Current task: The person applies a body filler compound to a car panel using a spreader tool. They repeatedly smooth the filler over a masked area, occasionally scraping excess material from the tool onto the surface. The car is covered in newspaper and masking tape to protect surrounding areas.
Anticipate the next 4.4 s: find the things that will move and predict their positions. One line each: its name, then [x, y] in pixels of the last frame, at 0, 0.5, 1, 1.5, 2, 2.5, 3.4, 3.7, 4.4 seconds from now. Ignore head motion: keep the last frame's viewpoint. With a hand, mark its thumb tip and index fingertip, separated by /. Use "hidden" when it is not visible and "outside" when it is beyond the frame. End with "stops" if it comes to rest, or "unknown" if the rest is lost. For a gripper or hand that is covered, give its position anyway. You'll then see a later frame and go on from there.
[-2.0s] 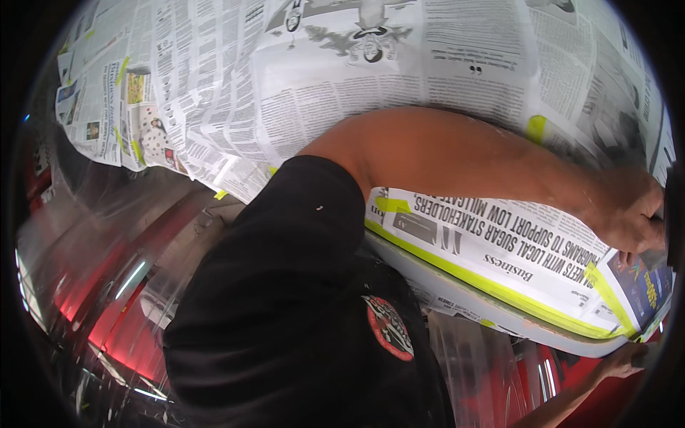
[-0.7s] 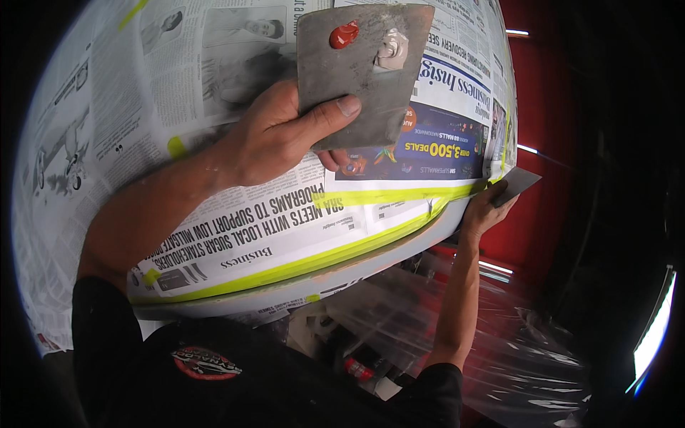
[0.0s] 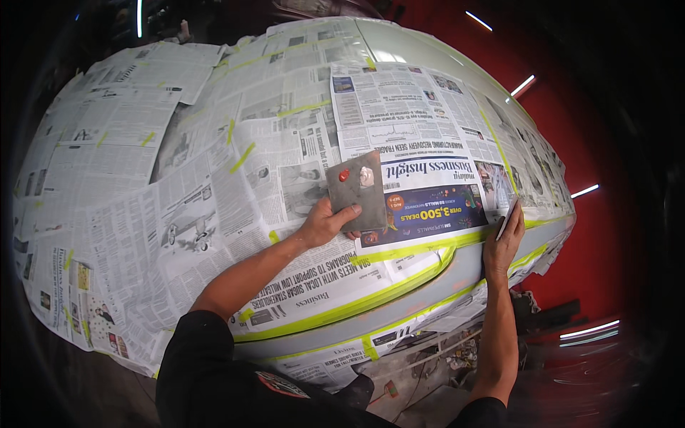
metal mixing plate with red and white filler dabs: [356, 194] [359, 220] [365, 331] [363, 325] [364, 352] [392, 353] [386, 352] [392, 348] [383, 382]
plain metal spreader blade: [507, 218] [466, 368] [441, 378] [418, 386] [376, 413] [378, 401] [388, 369] [390, 366] [397, 381]
left hand: [358, 208]/[364, 209] [355, 221]/[368, 207] [364, 339]/[372, 316] [364, 344]/[369, 316] [367, 361]/[375, 340] [385, 374]/[393, 349] [390, 366]/[398, 341] [383, 368]/[388, 351] [390, 395]/[400, 362]
right hand: [504, 221]/[519, 201] [467, 369]/[479, 360] [401, 392]/[410, 383] [423, 390]/[423, 381] [372, 405]/[379, 392] [374, 396]/[380, 380] [375, 371]/[396, 345] [387, 365]/[393, 342] [418, 373]/[410, 353]

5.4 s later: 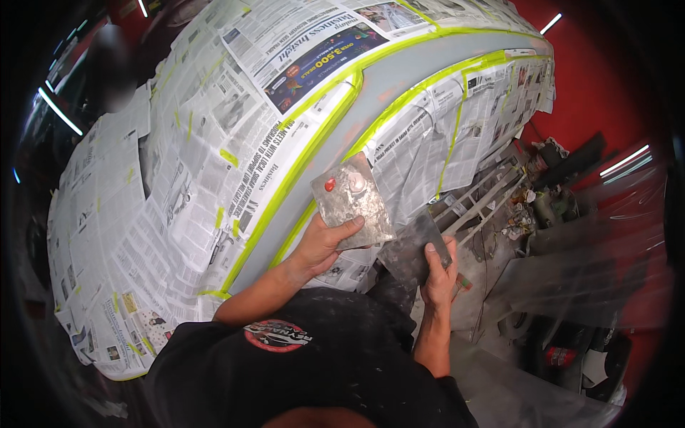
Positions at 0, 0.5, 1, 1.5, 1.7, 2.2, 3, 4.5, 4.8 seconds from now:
metal mixing plate with red and white filler dabs: [353, 202] [350, 206] [368, 217] [349, 197] [355, 198] [365, 231] [362, 217] [357, 217] [360, 200]
plain metal spreader blade: [414, 249] [421, 256] [372, 237] [437, 242] [418, 262] [424, 274] [404, 265] [390, 271] [415, 240]
left hand: [358, 218]/[363, 198] [353, 218]/[359, 194] [357, 219]/[369, 213] [353, 214]/[360, 192] [358, 215]/[368, 195] [365, 241]/[376, 219] [360, 238]/[368, 214] [358, 226]/[364, 216] [364, 214]/[377, 206]
right hand: [427, 246]/[431, 237] [426, 267]/[421, 242] [362, 262]/[361, 251] [431, 245]/[444, 226] [409, 272]/[414, 248] [422, 256]/[426, 238] [395, 249]/[418, 238] [397, 270]/[402, 249] [428, 244]/[436, 226]

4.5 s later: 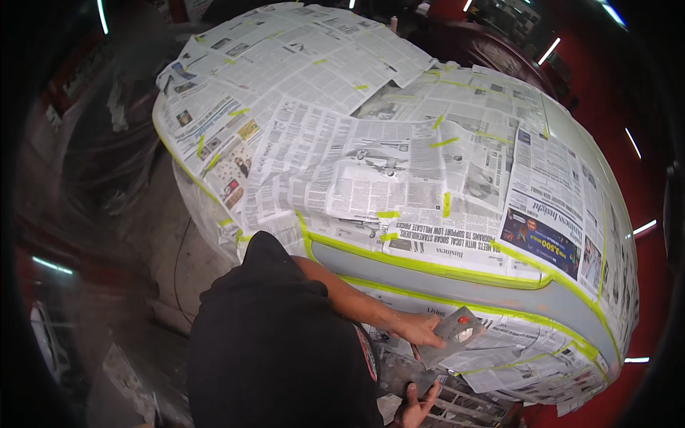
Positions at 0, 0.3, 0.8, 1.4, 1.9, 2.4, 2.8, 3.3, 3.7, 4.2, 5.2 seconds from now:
metal mixing plate with red and white filler dabs: [449, 337] [466, 334] [455, 336] [472, 345] [466, 336] [495, 265] [477, 294] [444, 345] [438, 348] [457, 305] [464, 302]
plain metal spreader blade: [408, 379] [437, 382] [420, 365] [408, 359] [447, 375] [419, 374] [441, 401] [440, 382] [423, 370] [446, 338] [454, 340]
left hand: [446, 344]/[449, 340] [461, 344]/[465, 346] [446, 345]/[434, 346] [460, 353]/[455, 349] [457, 347]/[456, 346] [495, 284]/[501, 277] [473, 309]/[482, 302] [434, 352]/[441, 355] [425, 353]/[425, 354] [444, 314]/[448, 317] [450, 313]/[457, 318]
right hand: [415, 385]/[428, 378] [442, 393]/[454, 390] [440, 367]/[447, 365] [438, 363]/[438, 354] [469, 363]/[458, 360] [442, 381]/[440, 380] [442, 409]/[452, 412] [460, 383]/[470, 383] [444, 373]/[436, 377] [435, 402]/[434, 400] [436, 395]/[441, 395]

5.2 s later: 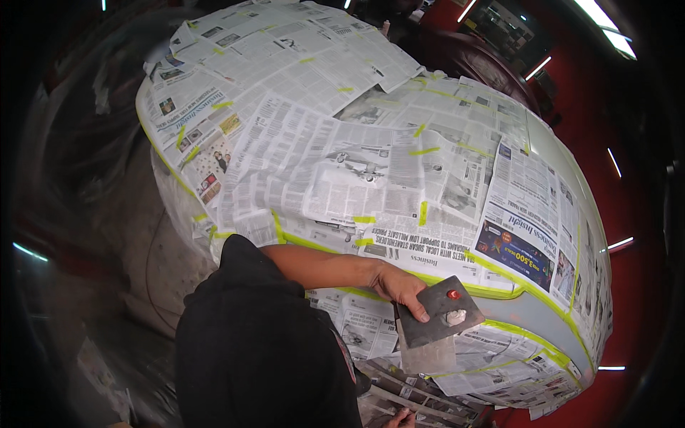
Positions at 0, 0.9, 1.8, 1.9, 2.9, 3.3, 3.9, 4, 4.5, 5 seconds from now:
metal mixing plate with red and white filler dabs: [439, 312] [419, 333] [413, 344] [413, 344] [425, 341] [418, 350] [403, 364] [403, 363] [408, 354] [430, 336]
plain metal spreader blade: [427, 348] [421, 392] [415, 370] [413, 373] [427, 389] [421, 401] [440, 391] [440, 390] [446, 397] [417, 393]
left hand: [424, 322]/[431, 327] [408, 338]/[421, 333] [396, 350]/[410, 345] [397, 348]/[413, 343] [419, 350]/[438, 337] [409, 358]/[426, 348] [397, 372]/[405, 369] [397, 372]/[404, 369] [400, 362]/[412, 358] [428, 345]/[442, 335]
right hand: [407, 400]/[411, 400] [416, 394]/[440, 380] [401, 385]/[422, 363] [404, 388]/[422, 367] [400, 394]/[426, 377] [407, 413]/[429, 391] [415, 397]/[430, 374] [414, 395]/[429, 373] [430, 408]/[453, 388] [409, 400]/[432, 386]

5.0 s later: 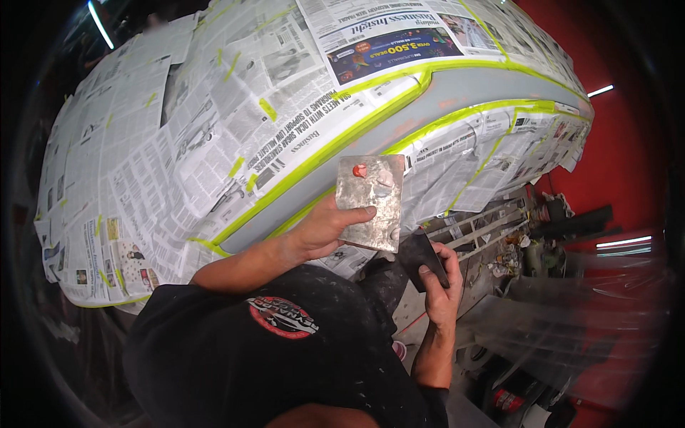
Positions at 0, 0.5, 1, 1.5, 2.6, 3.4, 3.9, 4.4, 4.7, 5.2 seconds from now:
metal mixing plate with red and white filler dabs: [370, 202] [373, 210] [374, 240] [370, 214] [357, 196] [361, 166] [356, 174] [369, 151] [360, 178] [353, 177]
plain metal spreader blade: [422, 260] [440, 244] [431, 224] [435, 237] [385, 258] [413, 251] [405, 242] [416, 248] [412, 242] [422, 224]
left hand: [375, 213]/[384, 189] [371, 225]/[383, 200] [374, 254]/[386, 236] [370, 226]/[380, 200] [361, 207]/[367, 180] [365, 176]/[368, 142] [365, 184]/[374, 161] [364, 181]/[365, 155] [364, 186]/[370, 162] [357, 185]/[364, 162]
right hand: [422, 272]/[429, 242] [430, 274]/[427, 239] [417, 253]/[399, 223] [432, 263]/[427, 223] [390, 267]/[385, 235] [416, 239]/[418, 213] [415, 251]/[405, 219] [418, 248]/[408, 216] [421, 246]/[415, 215] [415, 248]/[401, 221]

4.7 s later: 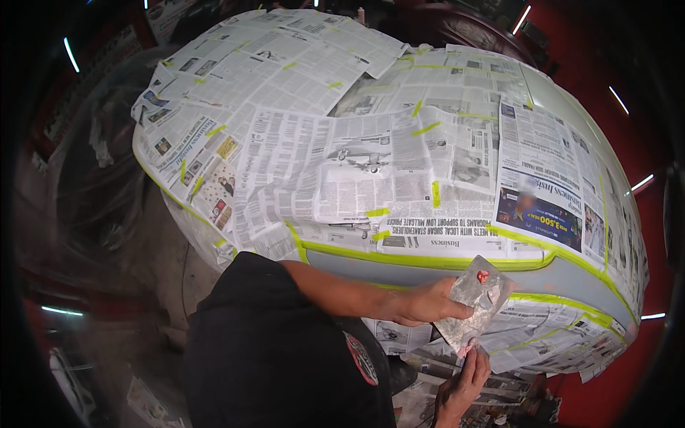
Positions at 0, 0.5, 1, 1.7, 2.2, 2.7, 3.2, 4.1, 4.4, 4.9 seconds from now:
metal mixing plate with red and white filler dabs: [473, 305] [470, 301] [492, 287] [464, 311] [468, 314] [478, 279] [463, 309] [465, 320] [475, 289] [462, 301]
plain metal spreader blade: [462, 367] [478, 360] [479, 372] [480, 363] [477, 366] [461, 371] [486, 368] [461, 360] [465, 372] [466, 357]
left hand: [474, 312]/[486, 299] [471, 309]/[482, 295] [482, 303]/[493, 286] [462, 320]/[473, 307] [462, 323]/[474, 306] [474, 302]/[484, 286] [464, 321]/[476, 304] [456, 329]/[466, 316] [468, 307]/[478, 293] [459, 313]/[472, 293]
right hand: [464, 374]/[480, 351] [458, 372]/[467, 349] [458, 370]/[477, 349] [459, 391]/[469, 357] [447, 382]/[470, 355] [444, 388]/[464, 358] [452, 388]/[472, 359] [433, 379]/[455, 348] [445, 383]/[466, 355] [443, 377]/[468, 348]

